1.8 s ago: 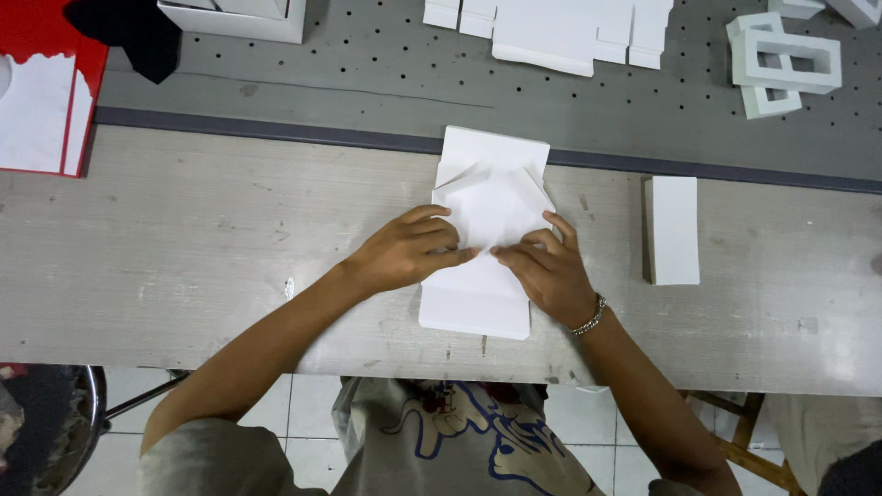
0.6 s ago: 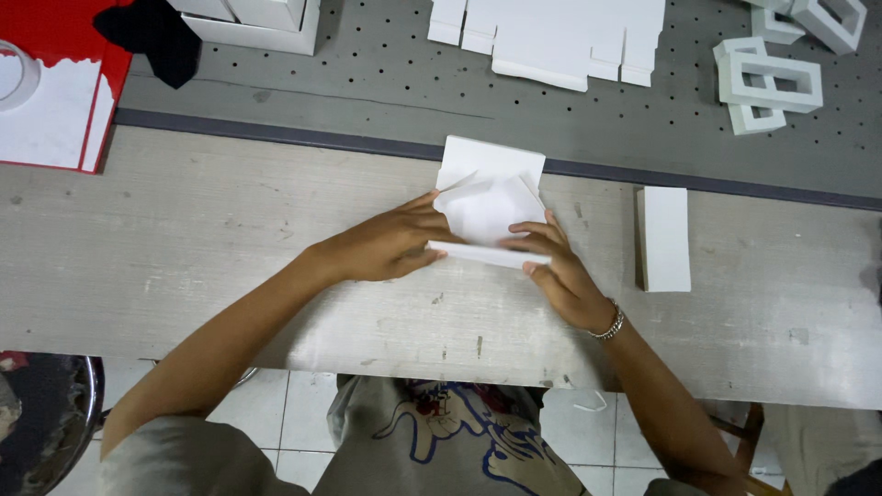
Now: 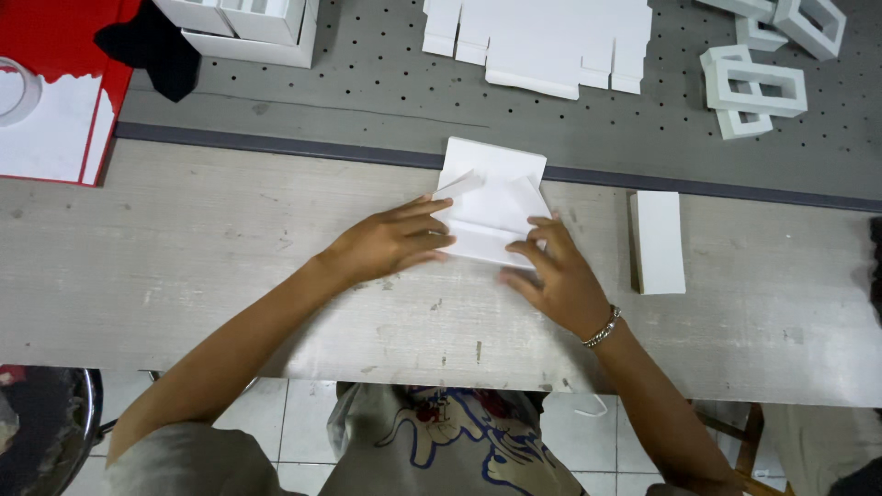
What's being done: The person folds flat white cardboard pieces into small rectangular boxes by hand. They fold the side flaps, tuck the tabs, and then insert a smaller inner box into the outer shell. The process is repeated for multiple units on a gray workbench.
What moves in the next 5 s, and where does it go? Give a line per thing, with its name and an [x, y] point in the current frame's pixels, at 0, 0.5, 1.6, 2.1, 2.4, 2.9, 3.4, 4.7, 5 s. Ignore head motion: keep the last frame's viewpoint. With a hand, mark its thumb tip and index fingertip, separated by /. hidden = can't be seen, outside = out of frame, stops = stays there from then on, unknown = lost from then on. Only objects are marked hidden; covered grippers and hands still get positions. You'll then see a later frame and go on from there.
white folded cardboard box: [489, 209] [489, 209] [492, 199] [493, 191] [485, 190] [472, 202] [468, 204] [495, 228] [535, 231]
left hand: [445, 260]/[449, 244] [437, 247]/[436, 248] [477, 266]/[476, 256] [471, 263]/[470, 241] [470, 261]/[469, 241] [447, 267]/[438, 260] [439, 256]/[447, 264] [482, 300]/[477, 290] [506, 316]/[525, 261]
right hand: [501, 274]/[509, 250] [499, 266]/[509, 263] [509, 258]/[499, 252] [498, 269]/[489, 260] [477, 262]/[480, 255] [459, 271]/[461, 265] [469, 276]/[474, 275] [563, 279]/[532, 253] [504, 300]/[507, 289]

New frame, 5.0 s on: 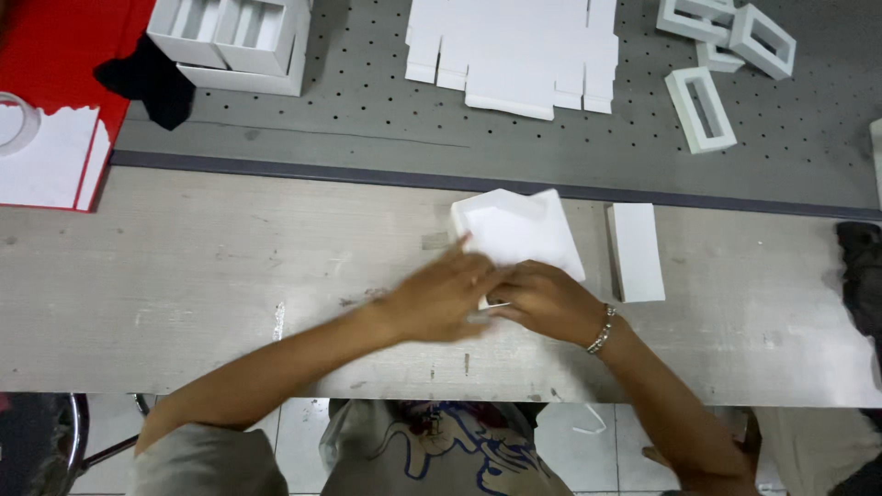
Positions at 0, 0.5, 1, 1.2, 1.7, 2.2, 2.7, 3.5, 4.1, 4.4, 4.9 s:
white folded cardboard box: [515, 245] [495, 285] [473, 268] [474, 266] [474, 265] [472, 265] [472, 265] [478, 235] [479, 239] [482, 241] [467, 257]
left hand: [491, 328]/[507, 273] [461, 324]/[454, 293] [450, 268]/[453, 263] [453, 261]/[457, 256] [446, 258]/[459, 263] [449, 259]/[459, 263] [410, 281]/[454, 262] [439, 263]/[453, 231] [443, 262]/[440, 252] [437, 256]/[438, 257] [460, 285]/[467, 285]
right hand: [489, 312]/[492, 302] [570, 275]/[562, 264] [491, 272]/[491, 271] [492, 267]/[492, 266] [490, 263]/[485, 257] [488, 266]/[485, 267] [517, 337]/[483, 261] [510, 256]/[528, 233] [494, 267]/[503, 261] [485, 273]/[502, 274] [478, 329]/[482, 289]

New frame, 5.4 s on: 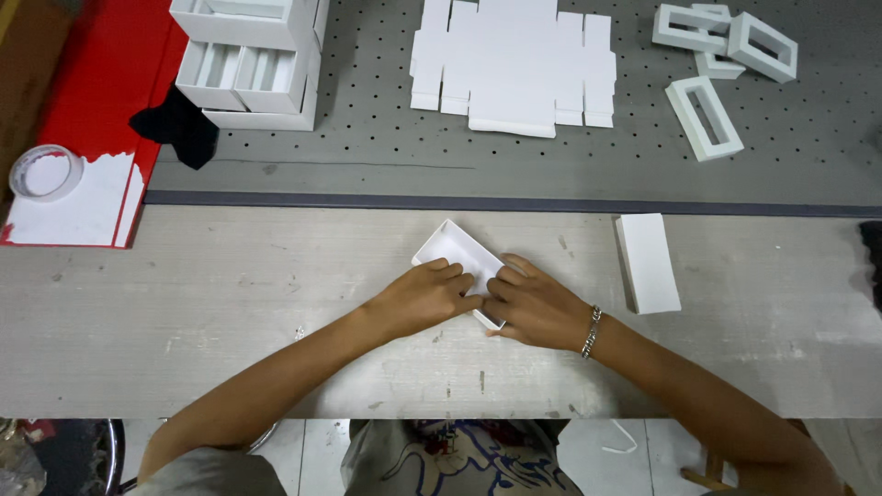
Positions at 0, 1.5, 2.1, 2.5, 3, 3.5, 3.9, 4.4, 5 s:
white folded cardboard box: [469, 270] [476, 265] [471, 277] [469, 281] [462, 286] [459, 280] [469, 278] [472, 286] [473, 302]
left hand: [468, 302]/[465, 302] [428, 294]/[427, 288] [440, 309]/[443, 313] [429, 319]/[440, 321] [419, 352]/[433, 338] [431, 343]/[439, 317] [437, 330]/[434, 319] [438, 329]/[440, 319] [444, 335]/[437, 321]
right hand: [486, 333]/[489, 309] [447, 305]/[452, 301] [455, 319]/[465, 319] [459, 329]/[465, 327] [456, 333]/[465, 325] [454, 326]/[463, 321] [445, 338]/[443, 294] [660, 279]/[680, 264] [683, 285]/[696, 273]

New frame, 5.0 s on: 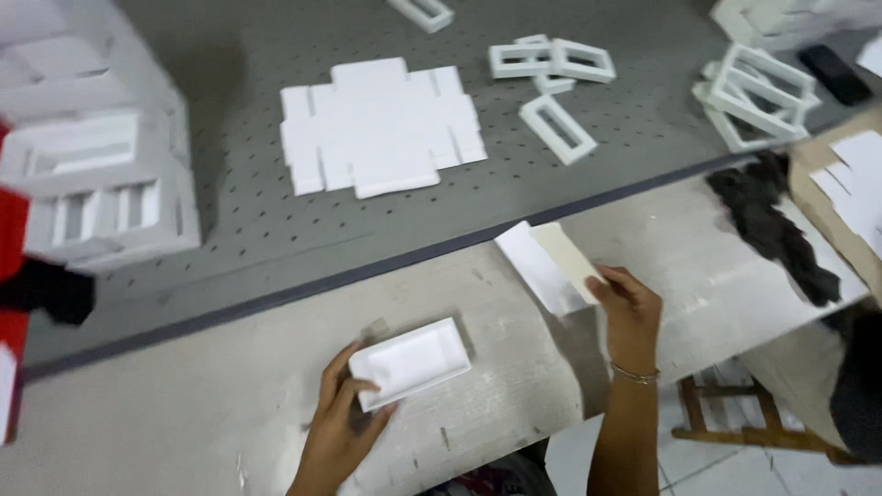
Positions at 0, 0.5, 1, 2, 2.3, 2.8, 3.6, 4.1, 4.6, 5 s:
white folded cardboard box: [409, 364] [409, 363] [415, 352] [428, 346] [405, 346] [414, 350] [420, 357] [413, 355] [420, 353] [413, 353]
white rectangular liner card: [568, 262] [500, 310] [424, 348] [428, 347] [408, 343] [425, 343] [424, 355] [424, 355] [424, 355] hidden
white rectangular foam frame: [558, 128] [558, 128] [558, 128] [558, 128] [558, 128] [558, 128] [562, 127] [544, 139] [441, 306] [419, 341]
left hand: [391, 407]/[379, 396] [392, 411]/[367, 358] [387, 403]/[364, 348] [384, 383]/[373, 361] [416, 363]/[431, 354] [430, 351]/[449, 350] [425, 400]/[420, 358] [385, 387]/[382, 351] [401, 399]/[368, 324] [385, 384]/[362, 318]
right hand: [587, 281]/[594, 267] [521, 306]/[529, 286] [433, 328]/[453, 310] [460, 346]/[451, 329] [449, 327]/[436, 310] [459, 324]/[440, 311] [565, 163]/[575, 144] [564, 158]/[574, 148] [488, 274]/[470, 275] [454, 378]/[439, 305]

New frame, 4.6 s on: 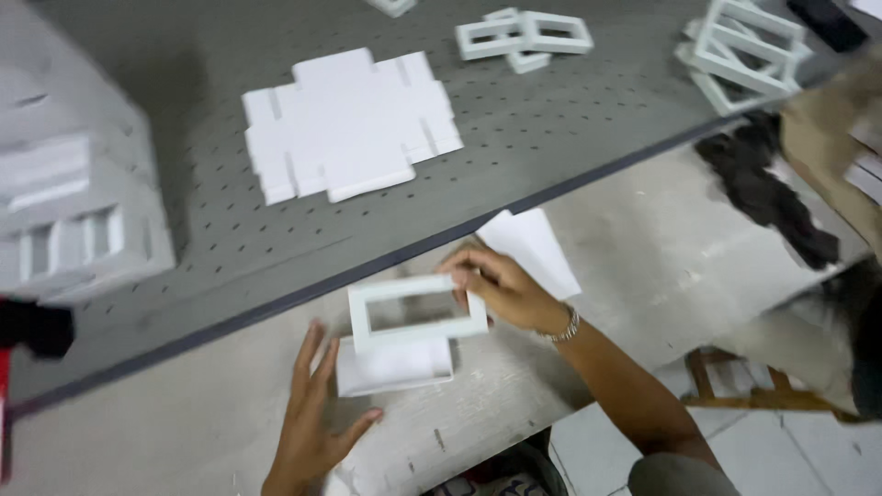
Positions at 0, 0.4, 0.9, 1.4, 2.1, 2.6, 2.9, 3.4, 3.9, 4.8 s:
white folded cardboard box: [394, 362] [387, 363] [392, 360] [390, 356] [391, 352] [397, 349] [399, 345] [372, 362] [374, 362] [348, 355]
white rectangular foam frame: [416, 310] [377, 359] [381, 364] [374, 362] [377, 358] [385, 350] [388, 348] [363, 366] [364, 367] [346, 358]
left hand: [379, 410]/[335, 339] [360, 398]/[330, 334] [365, 410]/[336, 347] [367, 406]/[343, 352] [347, 389]/[347, 365] [348, 379]/[355, 364] [364, 371]/[374, 351] [372, 400]/[339, 328] [371, 404]/[326, 321] [385, 382]/[385, 362]
right hand: [455, 276]/[439, 277] [430, 385]/[410, 312] [441, 374]/[416, 321] [430, 375]/[405, 319] [431, 355]/[415, 327] [437, 352]/[417, 326] [432, 349]/[412, 322] [407, 394]/[384, 354] [390, 423]/[351, 384] [384, 390]/[355, 338]

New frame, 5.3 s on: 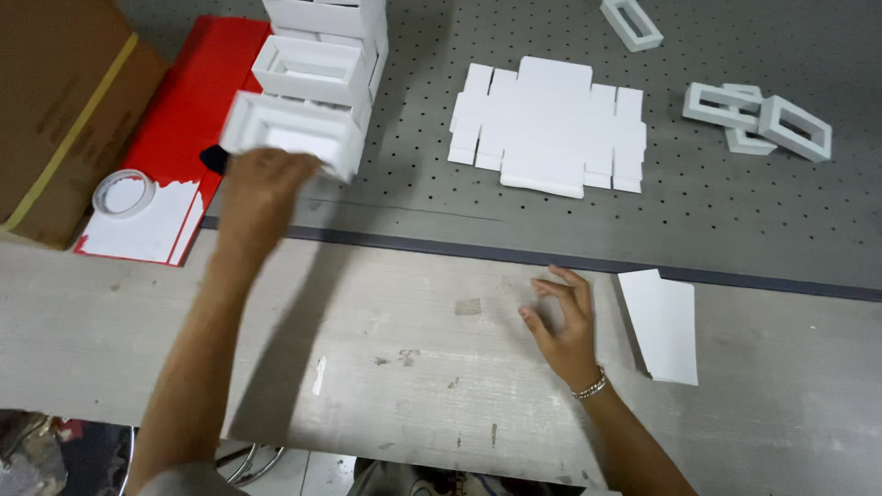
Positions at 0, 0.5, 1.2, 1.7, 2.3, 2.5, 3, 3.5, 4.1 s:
white folded cardboard box: [292, 138] [292, 106] [288, 112] [288, 112] [288, 112] [288, 112] [288, 112] hidden hidden
white rectangular foam frame: [292, 135] [291, 99] [289, 105] [289, 105] [289, 105] [289, 105] [289, 105] hidden hidden
flat white die-cut cardboard blank: [547, 127] [547, 127] [547, 127] [543, 117] [626, 10] [601, 89] [439, 301] [475, 321] [474, 310]
left hand: [309, 165]/[322, 164] [304, 131]/[314, 120] [436, 272]/[431, 239] [426, 268]/[423, 242] [422, 266]/[424, 236] [457, 288]/[440, 237] [405, 384]/[449, 356] [418, 366]/[446, 349] [457, 345]/[472, 331]
right hand: [523, 307]/[536, 281] [528, 299]/[536, 281] [550, 190]/[555, 167] [555, 162]/[559, 166] [675, 59]/[672, 60] [554, 193]/[587, 180] [503, 407]/[516, 371] [530, 378]/[505, 355] [504, 337]/[506, 335]

